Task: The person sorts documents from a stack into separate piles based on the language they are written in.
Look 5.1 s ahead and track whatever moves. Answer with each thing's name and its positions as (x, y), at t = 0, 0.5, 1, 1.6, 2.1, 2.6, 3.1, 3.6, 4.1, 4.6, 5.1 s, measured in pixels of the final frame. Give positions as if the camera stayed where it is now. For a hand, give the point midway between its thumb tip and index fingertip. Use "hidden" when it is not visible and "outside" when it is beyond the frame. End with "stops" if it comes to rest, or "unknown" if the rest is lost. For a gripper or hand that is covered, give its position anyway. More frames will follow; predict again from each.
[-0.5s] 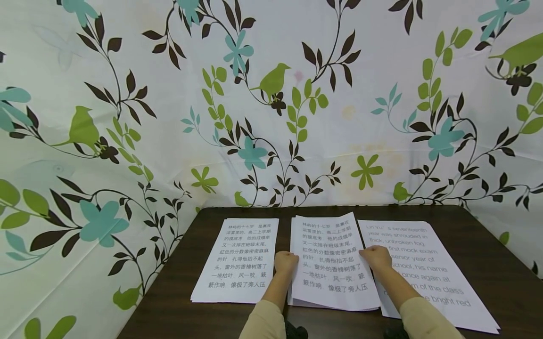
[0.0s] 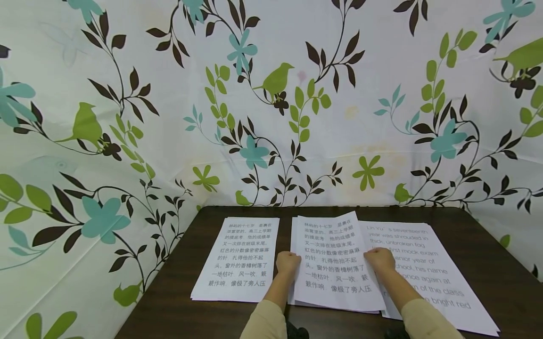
white sheet with Chinese text: (332, 259) (332, 252) (321, 243) (299, 237) (277, 239) (260, 242) (251, 247) (248, 254) (247, 258) stops
left hand: (298, 264) (296, 258) (283, 248) (260, 242) (238, 244) (220, 245) (211, 251) (208, 260) (209, 264) (208, 264) (203, 260)

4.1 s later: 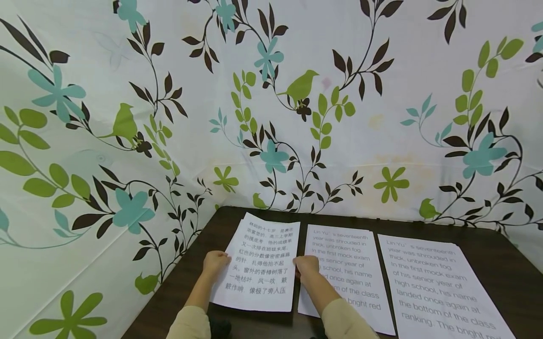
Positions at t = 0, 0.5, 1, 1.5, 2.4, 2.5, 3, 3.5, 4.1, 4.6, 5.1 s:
left hand: (223, 262) (223, 262) (218, 258) (217, 252) (218, 244) (219, 242) (234, 239) (251, 238) (272, 237) (286, 242) (296, 252)
right hand: (294, 266) (289, 270) (286, 269) (282, 269) (293, 263) (297, 262) (316, 254) (342, 248) (371, 246) (384, 252) (387, 268)

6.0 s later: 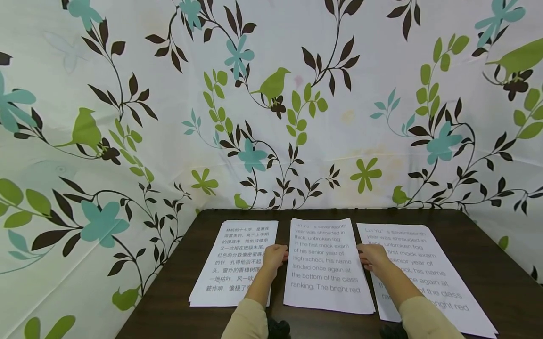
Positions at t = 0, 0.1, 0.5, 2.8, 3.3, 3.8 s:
white sheet with English text: (325, 264) (325, 261) (322, 262) (342, 241) (358, 240) (382, 246)
left hand: (284, 251) (284, 250) (285, 257) (303, 246) (319, 243) (340, 247)

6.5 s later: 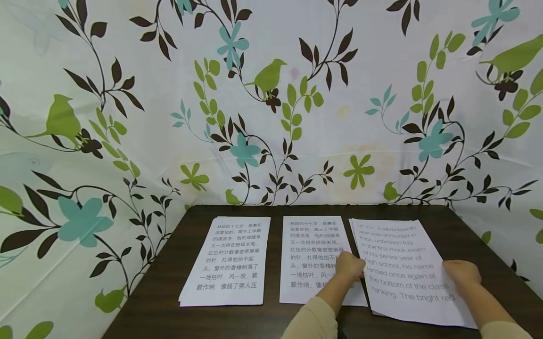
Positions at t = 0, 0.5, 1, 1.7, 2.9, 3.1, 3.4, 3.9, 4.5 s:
left hand: (363, 271) (361, 270) (353, 260) (316, 245) (281, 251) (280, 254) stops

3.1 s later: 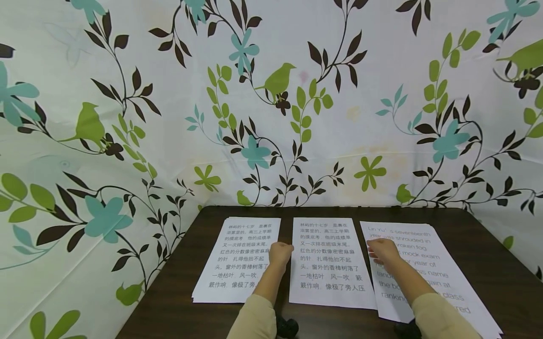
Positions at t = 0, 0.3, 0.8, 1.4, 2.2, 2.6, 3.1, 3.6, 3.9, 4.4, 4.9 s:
white sheet with Chinese text: (328, 259) (328, 259) (328, 259) (327, 261) (328, 264) (328, 262) (324, 258) (318, 248) (307, 242) (291, 239) (270, 241)
left hand: (290, 254) (289, 257) (291, 255) (288, 257) (293, 266) (292, 267) (286, 262) (278, 250) (269, 244) (253, 243) (230, 241)
right hand: (373, 247) (371, 254) (370, 255) (369, 257) (364, 263) (364, 263) (361, 260) (352, 250) (343, 242) (326, 239) (304, 240)

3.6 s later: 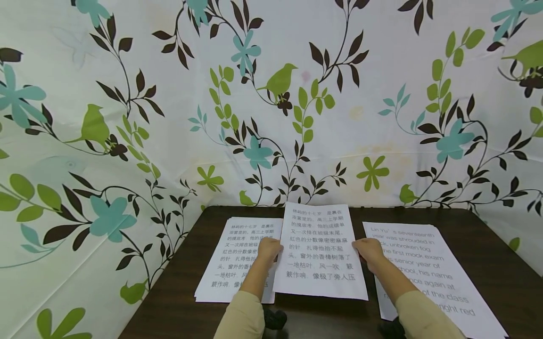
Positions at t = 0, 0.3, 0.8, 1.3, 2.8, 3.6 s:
white sheet with Chinese text: (320, 249) (309, 242) (293, 239) (272, 241) (246, 257) (244, 261)
left hand: (280, 251) (271, 244) (255, 243) (232, 241) (205, 257) (208, 258)
right hand: (355, 250) (345, 243) (328, 240) (306, 241) (278, 257) (274, 265)

